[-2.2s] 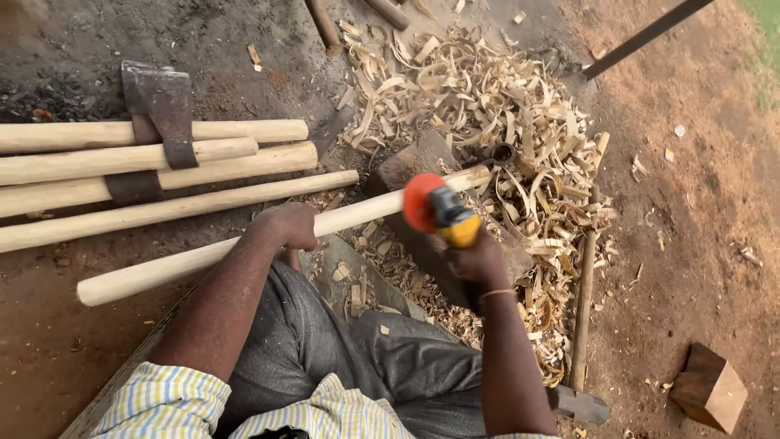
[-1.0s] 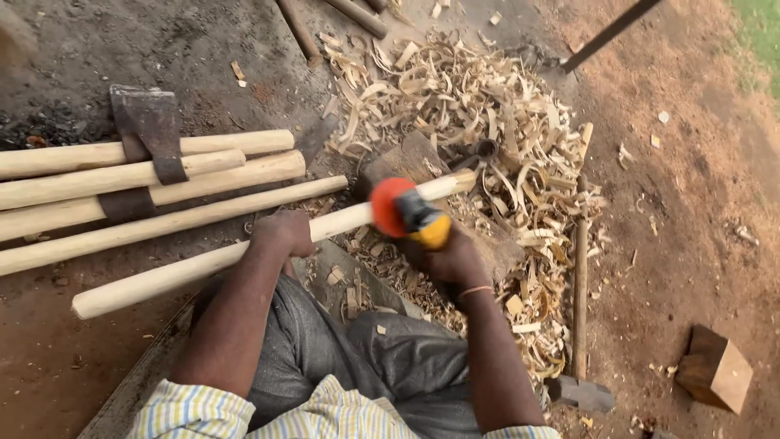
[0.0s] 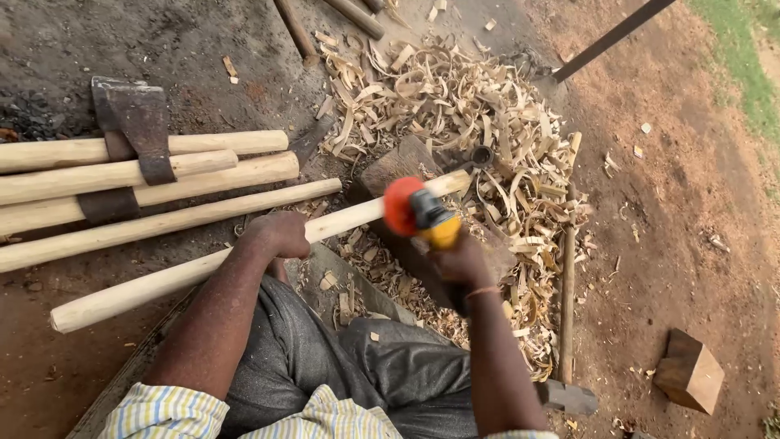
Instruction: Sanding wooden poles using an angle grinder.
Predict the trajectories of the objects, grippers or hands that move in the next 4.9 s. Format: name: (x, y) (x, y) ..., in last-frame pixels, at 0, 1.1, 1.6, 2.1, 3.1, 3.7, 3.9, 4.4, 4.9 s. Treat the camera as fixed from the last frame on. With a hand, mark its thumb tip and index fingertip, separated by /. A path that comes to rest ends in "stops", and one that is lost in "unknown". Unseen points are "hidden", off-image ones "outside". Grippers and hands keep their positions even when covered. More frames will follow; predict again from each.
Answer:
yellow angle grinder with orange disc: (440, 227) (464, 225) (447, 226) (403, 245) (465, 226) (469, 227) (415, 248) (461, 230) (468, 225)
right hand: (428, 253)/(439, 230) (449, 253)/(460, 232) (432, 258)/(440, 228) (402, 271)/(411, 241) (450, 253)/(462, 233) (454, 253)/(463, 235) (414, 269)/(423, 242) (447, 259)/(458, 236) (451, 254)/(462, 233)

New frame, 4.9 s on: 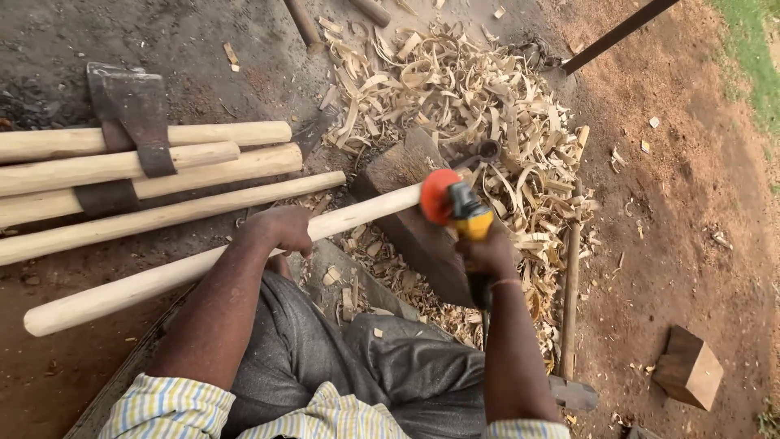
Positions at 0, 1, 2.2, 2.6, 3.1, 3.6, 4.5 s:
yellow angle grinder with orange disc: (472, 221) (417, 239) (445, 226) (476, 224) (440, 231) (419, 229) (466, 223)
long pale wooden pole: (256, 245) (254, 247) (242, 251) stops
right hand: (454, 250)/(465, 228) (406, 260)/(422, 228) (433, 252)/(445, 230) (462, 250)/(472, 231) (426, 257)/(437, 230) (410, 255)/(428, 224) (451, 247)/(456, 226)

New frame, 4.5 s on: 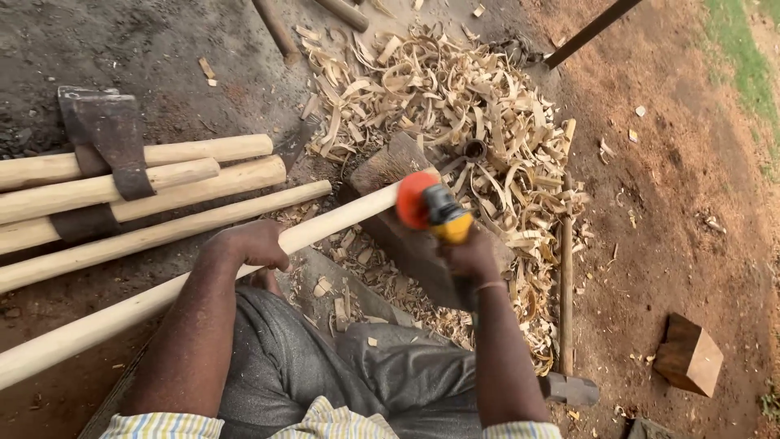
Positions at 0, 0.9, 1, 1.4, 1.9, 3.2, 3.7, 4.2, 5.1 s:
yellow angle grinder with orange disc: (451, 223) (438, 219) (403, 238) (465, 213) (449, 221) (457, 219) (410, 228) (485, 225) (410, 219)
long pale wooden pole: (219, 271) (219, 269) (220, 272) (219, 271) (220, 272) (214, 271) (200, 277) (225, 250) (199, 284)
left hand: (284, 270)/(280, 244) (297, 265)/(286, 237) (296, 263)/(287, 236) (292, 268)/(284, 245) (285, 268)/(279, 246) (281, 263)/(274, 236) (265, 268)/(270, 242) (239, 269)/(236, 244) (181, 289)/(185, 284)
right hand: (437, 248)/(441, 227) (425, 251)/(437, 224) (399, 265)/(408, 236) (446, 241)/(455, 222) (427, 245)/(442, 224) (443, 248)/(451, 227) (408, 258)/(418, 222) (465, 253)/(490, 221) (397, 245)/(417, 222)

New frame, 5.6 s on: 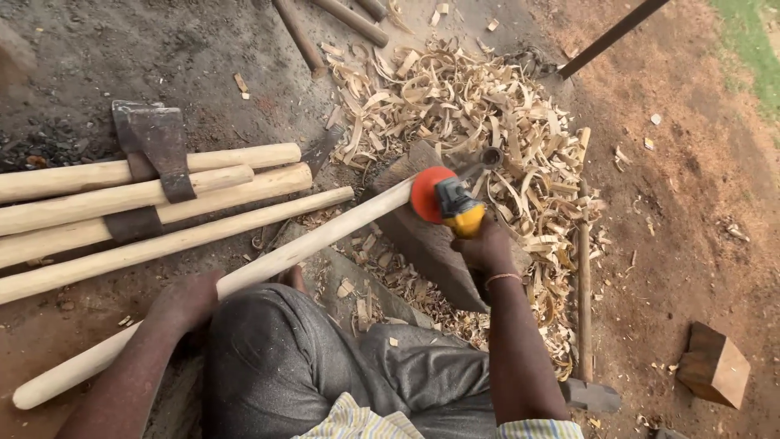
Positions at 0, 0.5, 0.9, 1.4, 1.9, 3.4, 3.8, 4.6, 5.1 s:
yellow angle grinder with orange disc: (464, 216) (450, 217) (393, 233) (431, 224) (486, 222) (452, 233) (454, 234) (418, 249) (408, 254)
left hand: (220, 297)/(223, 283) (226, 304)/(223, 278) (228, 303)/(227, 271) (211, 289)/(219, 283) (222, 285)/(227, 279) (237, 298)/(232, 280) (235, 297)/(237, 267) (216, 287)/(220, 285) (221, 290)/(222, 281)
right hand: (451, 244)/(469, 217) (428, 241)/(448, 216) (401, 261)/(413, 226) (432, 252)/(443, 220) (472, 251)/(492, 230) (441, 254)/(452, 229) (438, 253)/(457, 230) (419, 281)/(425, 247) (418, 283)/(422, 253)

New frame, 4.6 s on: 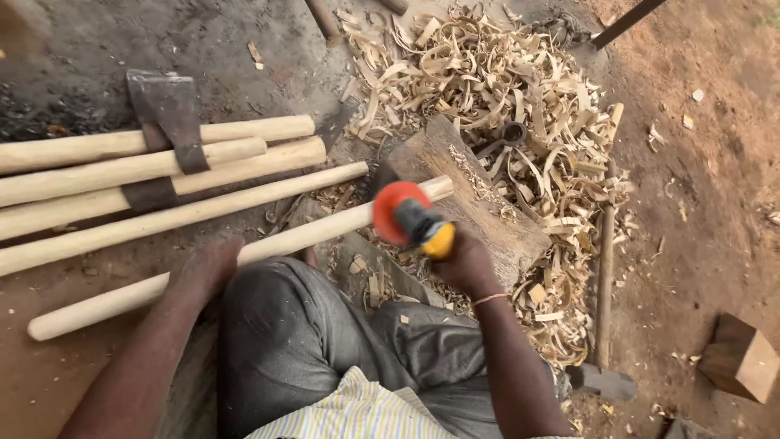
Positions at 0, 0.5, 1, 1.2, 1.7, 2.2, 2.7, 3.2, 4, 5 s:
yellow angle grinder with orange disc: (433, 235) (423, 240) (433, 237) (427, 244) (424, 237) (458, 225) (479, 217) (455, 218) (488, 228) (462, 204)
long pale wooden pole: (243, 257) (244, 255) (241, 252) (238, 256) (238, 248) (235, 244) (232, 240) (234, 240) (240, 262) (232, 236)
left hand: (235, 261)/(239, 259) (240, 264)/(241, 256) (251, 269)/(247, 258) (248, 276)/(246, 254) (244, 266)/(244, 238) (245, 262)/(244, 227) (245, 261)/(241, 234) (248, 259)/(243, 230) (244, 263)/(243, 244) (259, 245)/(234, 224)
right hand: (432, 267)/(441, 234) (431, 269)/(437, 239) (429, 262)/(446, 234) (427, 271)/(436, 240) (431, 264)/(441, 235) (444, 248)/(466, 220) (464, 245)/(481, 217) (437, 245)/(457, 220) (475, 253)/(485, 228) (450, 220)/(460, 205)

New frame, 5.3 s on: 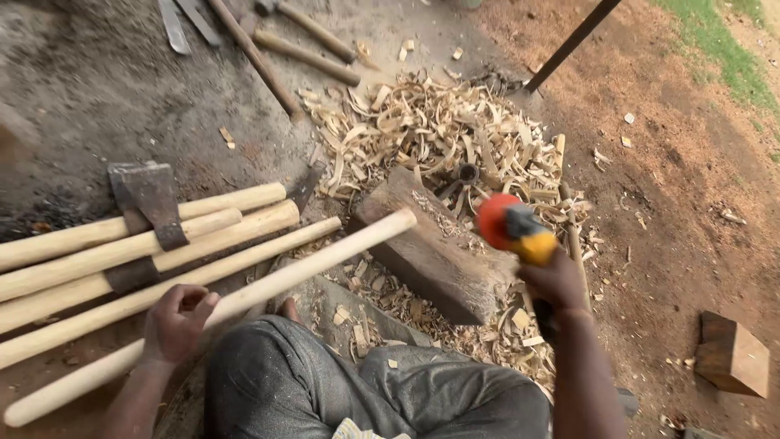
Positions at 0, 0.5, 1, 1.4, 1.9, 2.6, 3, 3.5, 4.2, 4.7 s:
yellow angle grinder with orange disc: (534, 243) (538, 300) (515, 318) (519, 322) (516, 320) (526, 334) (516, 334) (530, 324) (499, 289) (490, 282)
long pale wooden pole: (217, 312) (242, 330) (242, 330) (242, 330) (242, 330) (242, 330) (242, 330) (242, 330) (254, 343) (250, 347)
left hand: (215, 297)/(206, 297) (430, 369)/(426, 338) (473, 409)/(501, 401) (484, 417)/(498, 397) (484, 415)/(493, 398) (510, 394)/(501, 387) (529, 419)/(520, 393) outside/(516, 407) (331, 318)/(307, 279) (326, 331)/(307, 290)
right hand: (517, 274)/(532, 252) (528, 314)/(527, 302) (514, 322)/(496, 313) (515, 324)/(499, 310) (513, 323)/(494, 311) (542, 345)/(509, 315) (528, 342)/(491, 326) (516, 344)/(530, 313) (497, 312)/(511, 284) (487, 303)/(502, 279)

